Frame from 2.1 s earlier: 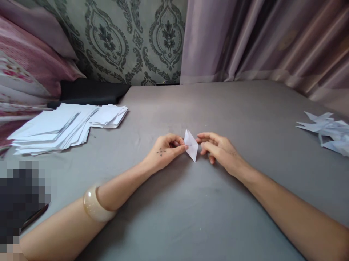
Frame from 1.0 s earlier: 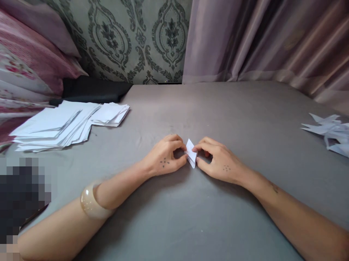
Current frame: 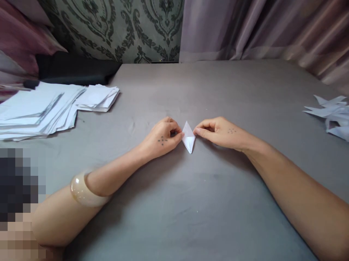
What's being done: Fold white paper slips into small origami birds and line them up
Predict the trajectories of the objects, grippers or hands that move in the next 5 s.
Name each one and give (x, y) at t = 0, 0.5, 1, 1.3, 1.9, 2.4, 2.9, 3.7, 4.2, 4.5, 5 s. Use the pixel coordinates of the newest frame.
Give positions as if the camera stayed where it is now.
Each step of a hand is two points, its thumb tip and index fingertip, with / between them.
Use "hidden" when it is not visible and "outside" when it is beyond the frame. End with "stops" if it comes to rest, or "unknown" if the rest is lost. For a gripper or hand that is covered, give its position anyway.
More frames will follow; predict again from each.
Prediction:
small white origami paper bird: (188, 138) (188, 136) (188, 136) (188, 137) (189, 138) (189, 138) (188, 138) (187, 123) (193, 120) (199, 120) (198, 128)
left hand: (183, 134)/(181, 138) (183, 128)/(180, 139) (185, 134)/(181, 138) (184, 134)/(181, 138) (184, 139)/(187, 140) (180, 147)/(182, 146) (180, 134)/(184, 137) (185, 125)/(181, 126) (190, 129)/(186, 130) (195, 135)/(187, 115) (194, 136)/(192, 125)
right hand: (196, 131)/(193, 136) (193, 133)/(195, 138) (193, 132)/(195, 138) (193, 133)/(195, 138) (195, 137)/(186, 135) (193, 135)/(186, 135) (192, 134)/(187, 136) (205, 120)/(204, 116) (199, 126)/(199, 122) (203, 122)/(199, 124) (205, 125)/(196, 128)

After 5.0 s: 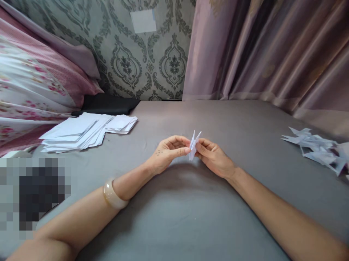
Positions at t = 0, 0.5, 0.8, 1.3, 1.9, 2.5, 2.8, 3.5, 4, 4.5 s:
small white origami paper bird: (193, 146) (189, 147) (190, 149) (188, 147) (187, 147) (187, 150) (187, 151) (187, 152) (188, 153) (186, 148)
left hand: (190, 150)/(189, 144) (189, 148)/(187, 147) (191, 150)/(189, 150) (190, 147)/(186, 148) (189, 146)/(188, 146) (192, 148)/(191, 147) (193, 148)/(192, 149) (193, 149)/(192, 151) (192, 148)/(190, 152) (185, 141)/(186, 143)
right hand: (198, 144)/(192, 146) (192, 147)/(190, 149) (192, 148)/(192, 149) (192, 148)/(190, 146) (188, 148)/(190, 139) (188, 148)/(189, 145) (188, 144)/(189, 146) (190, 142)/(189, 146) (191, 137)/(188, 146) (189, 145)/(190, 151)

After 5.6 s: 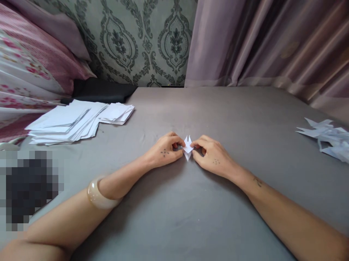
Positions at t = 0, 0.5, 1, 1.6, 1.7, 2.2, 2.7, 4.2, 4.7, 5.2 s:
small white origami paper bird: (188, 149) (188, 148) (188, 147) (188, 148) (188, 148) (188, 147) (187, 147) (189, 141) (187, 145) (187, 145)
left hand: (182, 151)/(186, 148) (184, 143)/(183, 148) (184, 144)/(181, 148) (183, 145)/(186, 148) (181, 149)/(185, 151) (176, 151)/(184, 153) (184, 146)/(181, 147) (185, 144)/(188, 143) (183, 151)/(184, 152) (183, 146)/(181, 151)
right hand: (196, 151)/(191, 149) (194, 144)/(193, 149) (193, 145)/(193, 149) (195, 147)/(189, 148) (197, 150)/(189, 148) (201, 153)/(189, 148) (199, 153)/(190, 151) (198, 141)/(193, 139) (194, 152)/(192, 153) (192, 146)/(195, 151)

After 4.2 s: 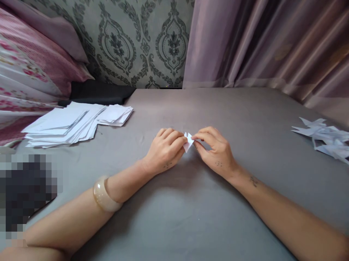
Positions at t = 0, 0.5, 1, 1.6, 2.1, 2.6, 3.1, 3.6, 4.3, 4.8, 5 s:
left hand: (184, 144)/(188, 143) (182, 152)/(184, 152) (183, 146)/(180, 151) (183, 147)/(181, 152) (182, 148)/(179, 147) (182, 154)/(186, 154) (176, 147)/(183, 143) (184, 147)/(184, 143) (182, 147)/(185, 148) (184, 145)/(179, 149) (184, 145)/(179, 150)
right hand: (197, 141)/(191, 139) (193, 152)/(191, 153) (191, 146)/(194, 151) (190, 146)/(193, 151) (190, 146)/(195, 151) (191, 147)/(192, 145) (196, 149)/(190, 147) (197, 153)/(190, 154) (191, 151)/(189, 149) (191, 146)/(191, 149) (190, 145)/(190, 149)

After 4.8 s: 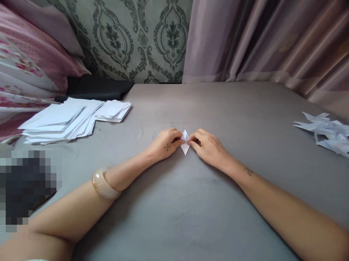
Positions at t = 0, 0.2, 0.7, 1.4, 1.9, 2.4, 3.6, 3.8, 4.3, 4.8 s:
left hand: (184, 141)/(179, 145) (183, 140)/(179, 145) (172, 142)/(181, 135) (186, 139)/(185, 140) (186, 139)/(185, 140) (186, 138)/(185, 140) (187, 137)/(188, 138) stops
right hand: (190, 142)/(190, 144) (190, 141)/(190, 145) (204, 138)/(198, 133) (192, 141)/(188, 139) (193, 141)/(189, 140) (187, 135)/(187, 139) (189, 138)/(194, 140) (189, 138)/(194, 140) (188, 139)/(196, 141) (193, 134)/(200, 135)

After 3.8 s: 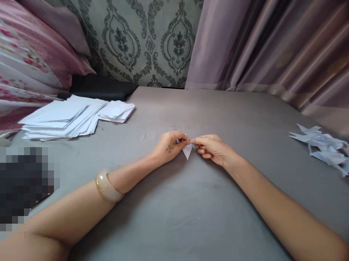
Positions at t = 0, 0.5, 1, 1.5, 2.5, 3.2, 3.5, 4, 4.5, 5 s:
small white origami paper bird: (188, 148) (188, 148) (187, 146) (181, 140) (185, 142) (185, 147) stops
left hand: (189, 141)/(190, 143) (189, 142)/(189, 144) (188, 140)/(188, 142) (179, 141)/(176, 139) (181, 145)/(183, 135) (184, 142)/(184, 145) (184, 143)/(186, 144) (185, 143)/(189, 144) stops
right hand: (192, 142)/(197, 145) (191, 143)/(198, 146) (195, 139)/(202, 141) (193, 140)/(194, 144) (191, 142)/(187, 144) (188, 141)/(187, 143) (188, 139)/(187, 145) (188, 141)/(192, 147) stops

